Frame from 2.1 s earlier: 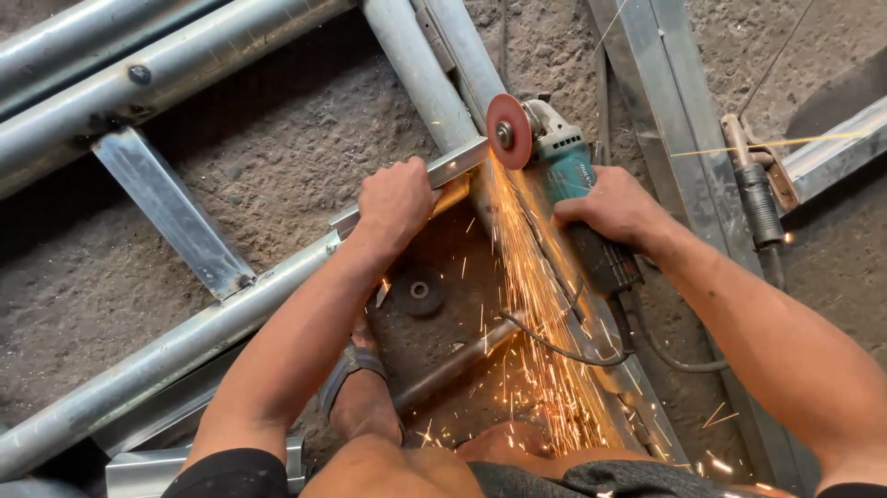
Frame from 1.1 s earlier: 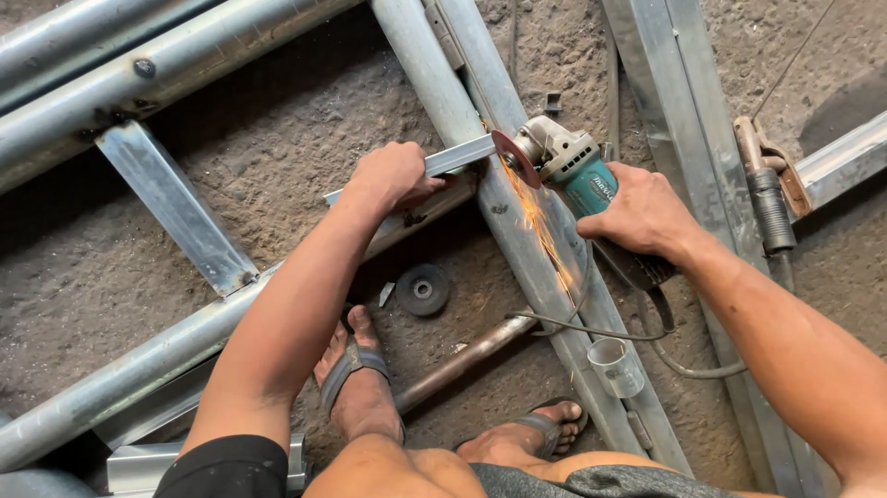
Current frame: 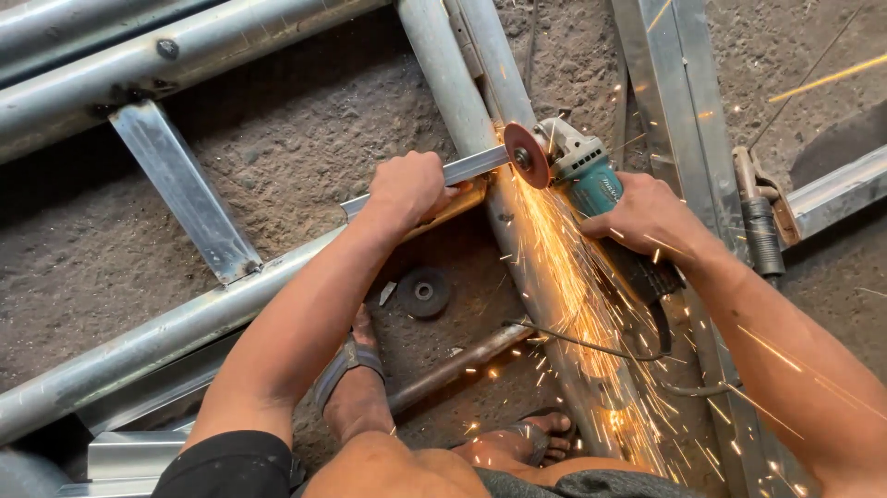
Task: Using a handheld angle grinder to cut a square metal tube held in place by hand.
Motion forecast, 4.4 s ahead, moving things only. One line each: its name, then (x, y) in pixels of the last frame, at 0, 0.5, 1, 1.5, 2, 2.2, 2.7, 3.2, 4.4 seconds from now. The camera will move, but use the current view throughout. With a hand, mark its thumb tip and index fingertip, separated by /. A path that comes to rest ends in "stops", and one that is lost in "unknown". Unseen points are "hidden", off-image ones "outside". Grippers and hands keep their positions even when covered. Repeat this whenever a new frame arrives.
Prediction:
right hand: (580, 234)/(603, 213) (565, 246)/(594, 227) (568, 218)/(597, 202) (568, 233)/(595, 217) (561, 230)/(586, 220) (558, 226)/(588, 219) (584, 234)/(610, 211) (577, 241)/(604, 197) (579, 240)/(602, 199)

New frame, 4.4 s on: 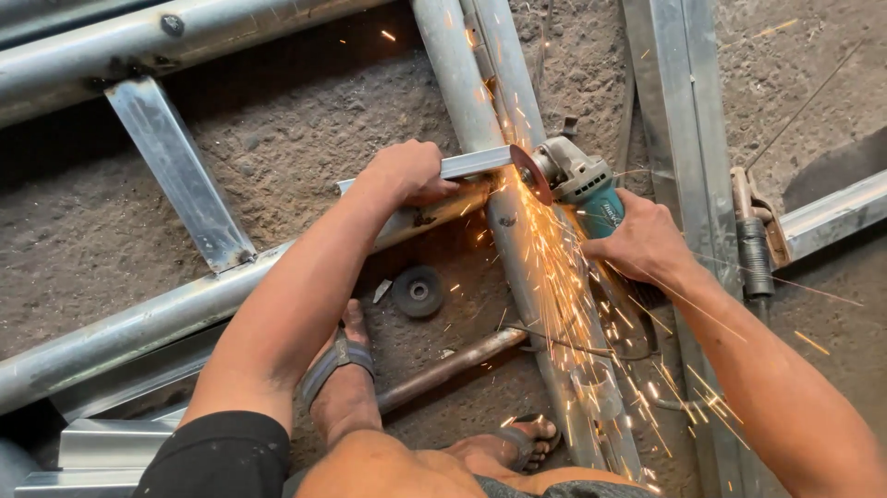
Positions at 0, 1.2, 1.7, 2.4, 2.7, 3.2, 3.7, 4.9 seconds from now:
teal angle grinder with red disc: (597, 210) (596, 229) (586, 225) stops
right hand: (579, 251)/(604, 211) (579, 262)/(599, 233) (574, 262)/(588, 228) (576, 255)/(595, 223) (574, 253)/(592, 222) (573, 252)/(590, 223) stops

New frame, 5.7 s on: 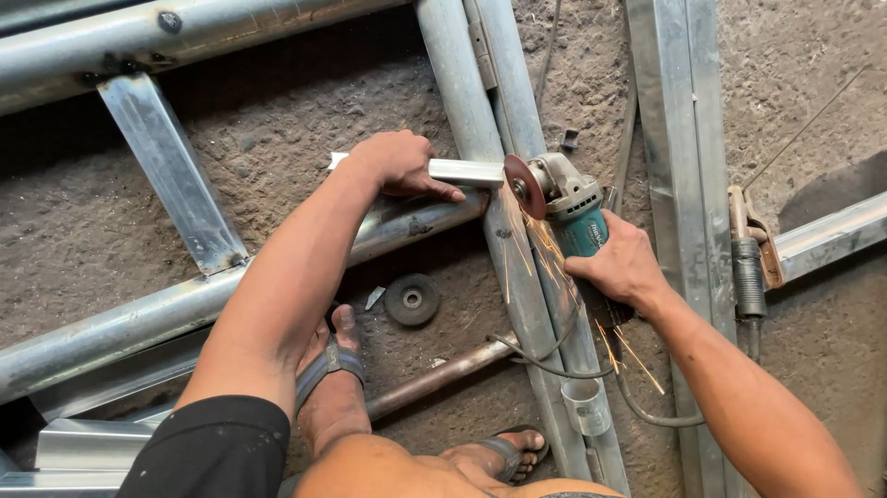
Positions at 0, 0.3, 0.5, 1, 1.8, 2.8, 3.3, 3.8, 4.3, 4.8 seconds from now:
teal angle grinder with red disc: (582, 231) (582, 232) (588, 234) (587, 243) (581, 249) (571, 252) (569, 250) stops
left hand: (468, 198)/(430, 180) (465, 199)/(425, 182) (467, 195)/(426, 180) (463, 195)/(432, 177) (444, 193)/(425, 180) (464, 196)/(428, 177) stops
right hand: (564, 267)/(586, 239) (563, 272)/(583, 245) (575, 270)/(593, 238) (574, 283)/(594, 240) (560, 287)/(583, 254) (553, 284)/(578, 256) (548, 285)/(575, 258) (552, 283)/(578, 255) (550, 280)/(575, 253) (543, 277)/(571, 251)

